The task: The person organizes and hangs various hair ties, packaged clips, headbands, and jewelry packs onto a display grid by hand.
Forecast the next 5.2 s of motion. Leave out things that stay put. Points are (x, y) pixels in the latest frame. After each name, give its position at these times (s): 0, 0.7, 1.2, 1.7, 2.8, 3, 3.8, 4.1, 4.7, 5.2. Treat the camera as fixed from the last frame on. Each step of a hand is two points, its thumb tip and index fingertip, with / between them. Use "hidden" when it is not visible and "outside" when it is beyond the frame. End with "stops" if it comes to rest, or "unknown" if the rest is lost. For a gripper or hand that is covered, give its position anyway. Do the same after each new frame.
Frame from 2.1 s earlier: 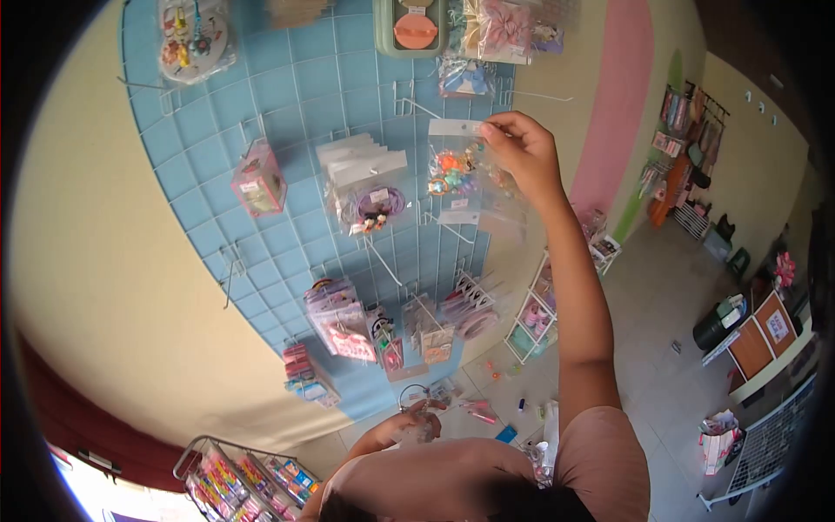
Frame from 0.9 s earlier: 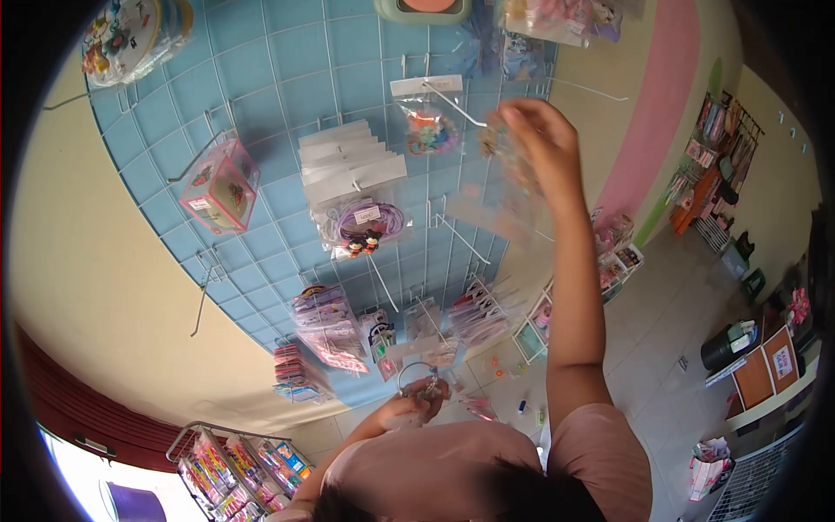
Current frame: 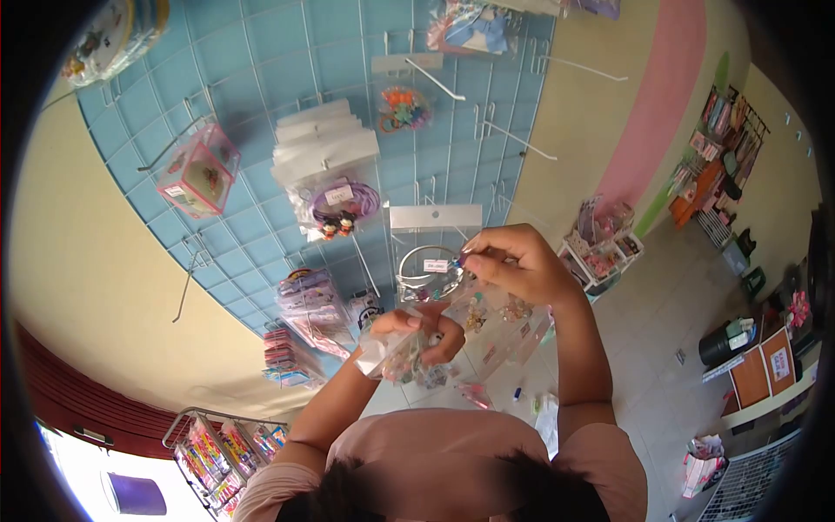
silver charm bangle pack: (433, 261) (453, 152) (452, 153) (413, 103) (413, 103) (413, 103) (413, 103) (413, 103) hidden hidden
pastel bead bracelet pack: (404, 355) hidden hidden (447, 288) (458, 281) (429, 273) (474, 152) (452, 153) (435, 121) (435, 121)
green and pink bead bracelet pack: (399, 356) (438, 394) (433, 391) (437, 309) (445, 283) (416, 272) (431, 313) (406, 338) (464, 157) (454, 149)
clear pack with gold bracelet: (502, 320) (514, 222) (515, 224) (502, 202) (505, 303) (486, 312) (520, 228) (508, 218) (571, 193) (575, 221)
left hand: (417, 320)/(479, 313) (415, 369)/(448, 382) (414, 397)/(431, 378) (431, 298)/(422, 267) (434, 247)/(461, 252) (416, 253)/(441, 251) (414, 297)/(444, 298) (398, 331)/(429, 321) (485, 162)/(471, 149) (470, 138)/(454, 113)
right hand: (473, 261)/(468, 260) (495, 143)/(488, 151) (495, 141)/(485, 151) (487, 128)/(474, 125) (459, 258)/(437, 238) (447, 256)/(434, 234) (512, 139)/(507, 147) (488, 129)/(487, 140) (567, 122)/(540, 127) (569, 149)/(544, 162)

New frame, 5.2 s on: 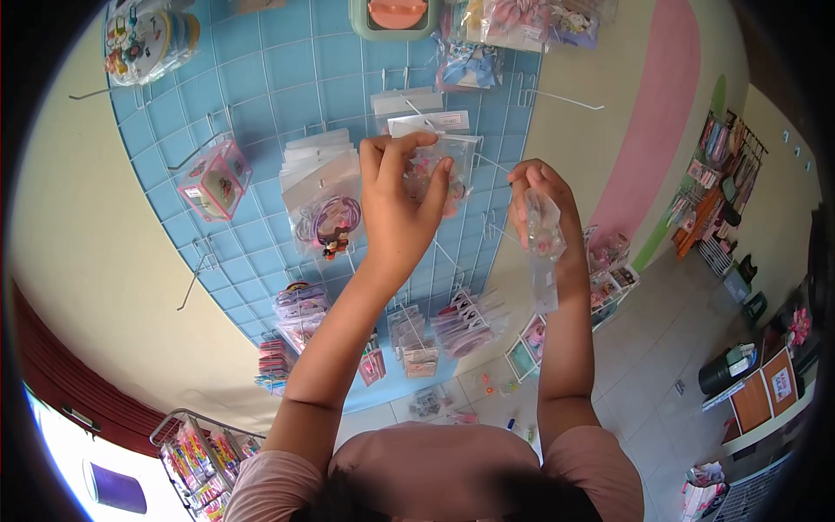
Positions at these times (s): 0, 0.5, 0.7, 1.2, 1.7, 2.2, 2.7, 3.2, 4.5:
green and pink bead bracelet pack: (441, 176) (435, 180) (429, 159) (415, 154) (415, 154) (415, 154) (415, 154) (415, 154) hidden
clear pack with gold bracelet: (543, 238) (538, 251) (532, 254) (481, 325) (431, 324) (440, 342) (465, 295) (438, 186) (421, 172)
clear pack with small bead jewelry: hidden hidden hidden hidden (410, 317) (406, 332) (412, 355) (412, 357) (424, 237)
hair tie pack with pink charms: hidden hidden hidden hidden (390, 315) (384, 329) (387, 343) (374, 332) (398, 251)
left hand: (446, 164)/(431, 141) (447, 174)/(431, 144) (435, 156)/(418, 121) (445, 351)/(450, 313) (401, 330)/(407, 308) (388, 329)/(387, 312) (397, 344)/(388, 331) (398, 338)/(383, 314) (403, 233)/(419, 236)
right hand: (535, 172)/(514, 185) (531, 184)/(509, 197) (527, 187)/(505, 202) (488, 272)/(459, 275) (430, 333)/(432, 323) (421, 368)/(456, 327) (483, 257)/(482, 251) (457, 139)/(457, 139) (462, 143)/(476, 135)

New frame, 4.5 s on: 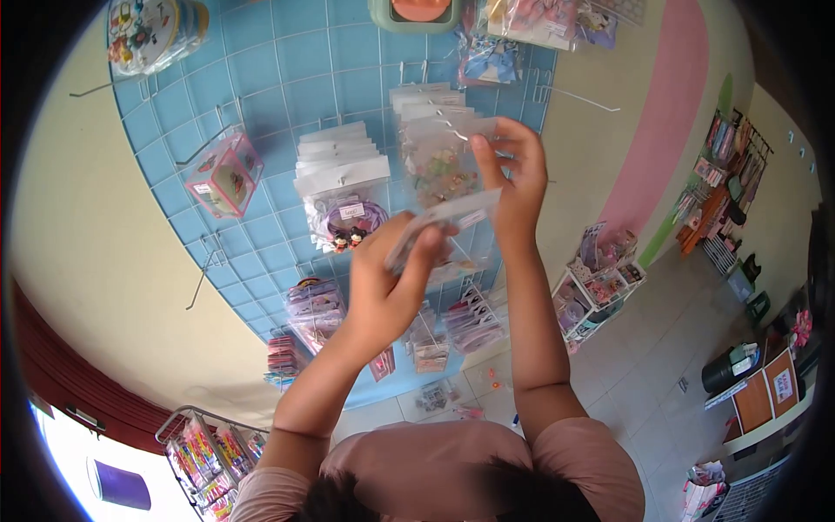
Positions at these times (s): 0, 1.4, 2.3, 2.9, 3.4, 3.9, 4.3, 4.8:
clear pack with gold bracelet: (441, 167) (435, 135) stops
clear pack with small bead jewelry: (450, 235) (473, 167) (427, 170) (382, 132) stops
hair tie pack with pink charms: (420, 248) (345, 203) stops
left hand: (430, 231)/(444, 234) (433, 146)/(431, 140) (458, 287)/(426, 229) (454, 248)/(403, 186) (468, 255)/(425, 198) (460, 252)/(432, 199) (458, 257)/(434, 207) (455, 262)/(437, 213)
right hand: (486, 140)/(499, 131) (504, 131)/(492, 143) (458, 159)/(469, 133) (464, 102)/(457, 93) (474, 91)/(467, 88) (476, 79)/(471, 78) (471, 104)/(465, 97) (470, 102)/(464, 95)

